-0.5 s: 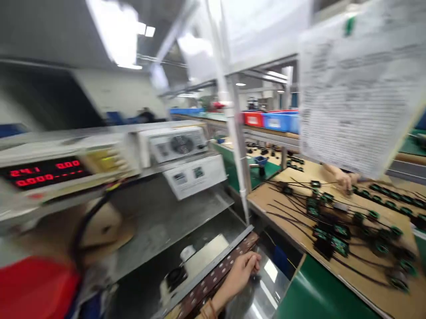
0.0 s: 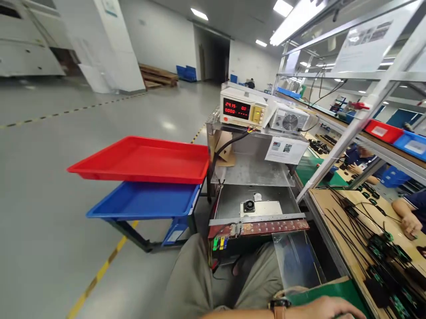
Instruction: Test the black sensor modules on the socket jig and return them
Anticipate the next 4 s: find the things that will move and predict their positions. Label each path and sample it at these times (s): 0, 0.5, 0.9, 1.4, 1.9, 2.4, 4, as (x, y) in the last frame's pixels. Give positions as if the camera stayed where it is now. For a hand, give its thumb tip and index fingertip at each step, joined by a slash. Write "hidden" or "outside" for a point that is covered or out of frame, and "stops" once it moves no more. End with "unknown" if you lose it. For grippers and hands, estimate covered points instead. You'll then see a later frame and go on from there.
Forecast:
black sensor module with cable and green head: hidden (207, 229) (227, 222) (243, 235) (236, 245) (239, 236) (246, 235)
left hand: outside (171, 261)/(186, 262) (204, 238)/(212, 240) (239, 253)/(231, 267) (218, 248)/(225, 252) (218, 251)/(219, 245) (209, 253)/(218, 243)

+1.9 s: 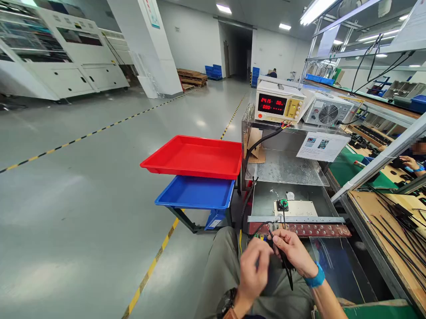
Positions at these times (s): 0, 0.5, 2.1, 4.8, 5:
black sensor module with cable and green head: (284, 248) (284, 238) (285, 234) outside outside
left hand: (269, 250)/(274, 253) (266, 250)/(264, 243) (253, 247)/(259, 238) (425, 273)/(400, 265) outside/(425, 281)
right hand: (273, 236)/(270, 242) (269, 251)/(267, 255) (262, 240)/(259, 246) outside unknown

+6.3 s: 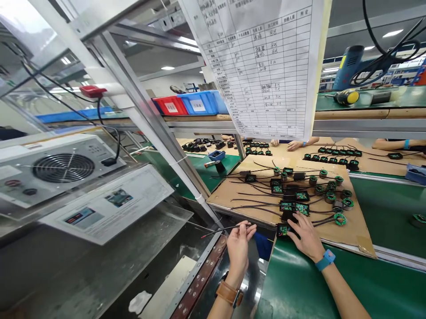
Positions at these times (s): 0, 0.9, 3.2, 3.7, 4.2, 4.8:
black sensor module with cable and green head: (283, 230) (281, 216) (279, 220) hidden hidden hidden
left hand: (243, 222)/(246, 223) (247, 207)/(247, 210) (290, 278)/(292, 266) outside unknown
right hand: (289, 234)/(288, 220) (283, 224)/(283, 211) unknown

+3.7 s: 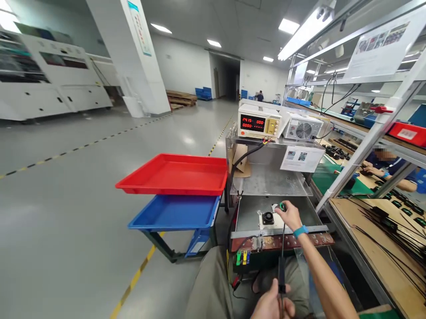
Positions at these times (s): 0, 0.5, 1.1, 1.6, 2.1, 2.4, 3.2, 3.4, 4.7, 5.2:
black sensor module with cable and green head: (282, 270) (252, 247) (268, 237) (274, 251) (276, 266) (277, 268) (279, 267) (280, 268) (252, 231) (310, 241)
right hand: (279, 210)/(282, 205) (265, 216)/(269, 217) (255, 246)/(252, 254) (262, 265)/(259, 271) (246, 262)/(247, 272) (245, 261)/(243, 268) (246, 262)/(243, 267) (246, 263)/(243, 267) (267, 218)/(264, 220) (266, 213)/(270, 210)

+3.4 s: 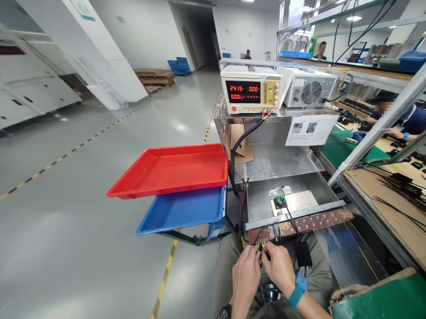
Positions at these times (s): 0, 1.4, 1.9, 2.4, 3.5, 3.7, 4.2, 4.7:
black sensor module with cable and green head: (303, 254) (268, 225) (335, 228) (409, 231) outside outside hidden hidden
black sensor module with cable and green head: hidden hidden hidden hidden hidden hidden (271, 257) (265, 234)
left hand: (257, 253)/(261, 248) (244, 233)/(252, 240) unknown
right hand: (267, 253)/(264, 257) (281, 206)/(278, 207) (278, 198)/(282, 193) outside unknown

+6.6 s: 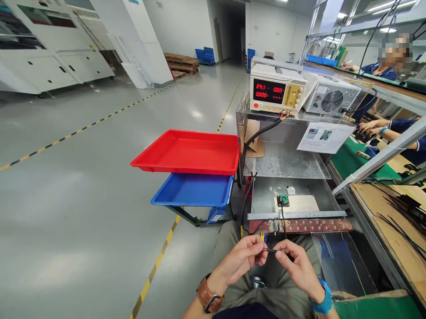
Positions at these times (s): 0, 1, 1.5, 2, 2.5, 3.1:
black sensor module with cable and green head: (285, 237) (286, 253) (286, 247) stops
left hand: (265, 245)/(263, 250) (255, 243)/(260, 238) (254, 241)/(259, 242) stops
right hand: (276, 253)/(273, 254) (263, 243)/(261, 249) stops

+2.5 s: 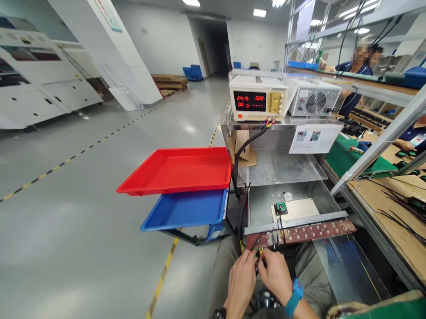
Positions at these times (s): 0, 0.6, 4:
black sensor module with cable and green head: (288, 261) (289, 263) outside
left hand: (252, 260)/(259, 256) (252, 260)/(259, 258) outside/(414, 247)
right hand: (264, 260)/(261, 265) (265, 260)/(262, 265) outside

